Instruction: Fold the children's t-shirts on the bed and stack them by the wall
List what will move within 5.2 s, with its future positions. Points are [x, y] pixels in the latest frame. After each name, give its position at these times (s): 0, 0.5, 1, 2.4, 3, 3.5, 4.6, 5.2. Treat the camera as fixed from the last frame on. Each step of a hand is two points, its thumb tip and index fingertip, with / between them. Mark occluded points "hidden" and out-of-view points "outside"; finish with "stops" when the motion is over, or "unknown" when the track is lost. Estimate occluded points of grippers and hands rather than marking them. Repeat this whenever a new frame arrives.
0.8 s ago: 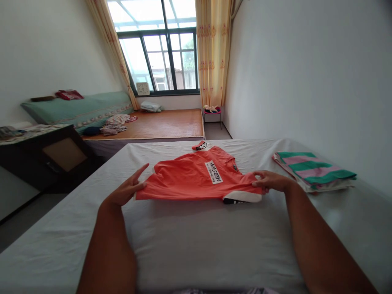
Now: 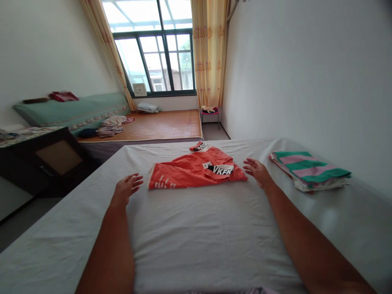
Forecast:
orange-red children's t-shirt: [196, 170] [195, 169] [196, 169] [193, 177] [194, 177] [193, 176] [190, 176] [190, 177]
left hand: [139, 177]/[139, 175] [158, 175]/[153, 166] [157, 174]/[153, 165] [154, 189]/[154, 188] [159, 190]/[161, 188] [147, 175]/[145, 170] [148, 172]/[149, 164] [159, 164]/[162, 163]
right hand: [245, 164]/[247, 159] [237, 170]/[235, 165] [237, 170]/[234, 168] [235, 167]/[234, 165] [236, 170]/[231, 166] [228, 178]/[223, 173] stops

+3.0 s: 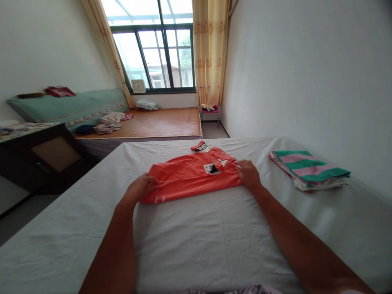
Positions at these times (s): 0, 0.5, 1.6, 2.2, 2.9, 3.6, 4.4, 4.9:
left hand: [158, 188]/[160, 186] [146, 172]/[145, 168] [147, 169]/[148, 162] [159, 162]/[162, 161] [198, 187]/[202, 181] [183, 178]/[185, 175] [156, 159]/[158, 160] [152, 180]/[155, 181]
right hand: [236, 169]/[232, 164] [228, 176]/[223, 172] [228, 176]/[223, 172] [228, 176]/[223, 172] [216, 169]/[211, 156] [217, 153]/[217, 150] [210, 147]/[212, 147] [230, 164]/[228, 165]

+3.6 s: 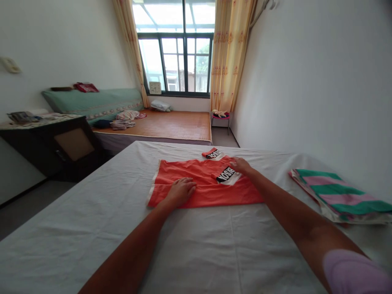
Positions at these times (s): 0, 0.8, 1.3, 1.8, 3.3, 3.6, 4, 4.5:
left hand: [193, 186]/[196, 183] [167, 162]/[168, 163] [162, 184]/[164, 185] [171, 179]/[173, 179] [168, 180]/[170, 178] [168, 180]/[170, 178] [168, 180]/[171, 178] [152, 174]/[154, 176]
right hand: [230, 162]/[230, 159] [223, 155]/[224, 156] [246, 177]/[243, 178] [241, 179]/[240, 175] [238, 177]/[237, 177] [238, 179]/[233, 174] [232, 181]/[229, 183] [228, 191]/[221, 184]

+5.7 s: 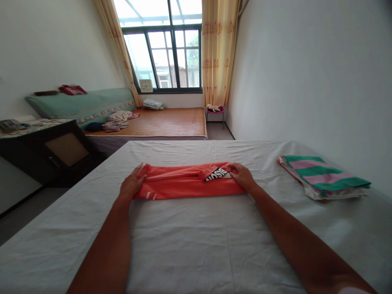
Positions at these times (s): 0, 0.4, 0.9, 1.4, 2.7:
orange-red children's t-shirt: [190, 180] [188, 182] [206, 181] [218, 181] [216, 180]
left hand: [147, 174]/[143, 164] [144, 177]/[141, 168] [180, 165]/[180, 159] [213, 159]/[210, 152] [207, 183]/[206, 172]
right hand: [232, 171]/[228, 166] [206, 192]/[200, 181] [237, 162]/[231, 162] [229, 167]/[226, 169] [229, 170]/[226, 166]

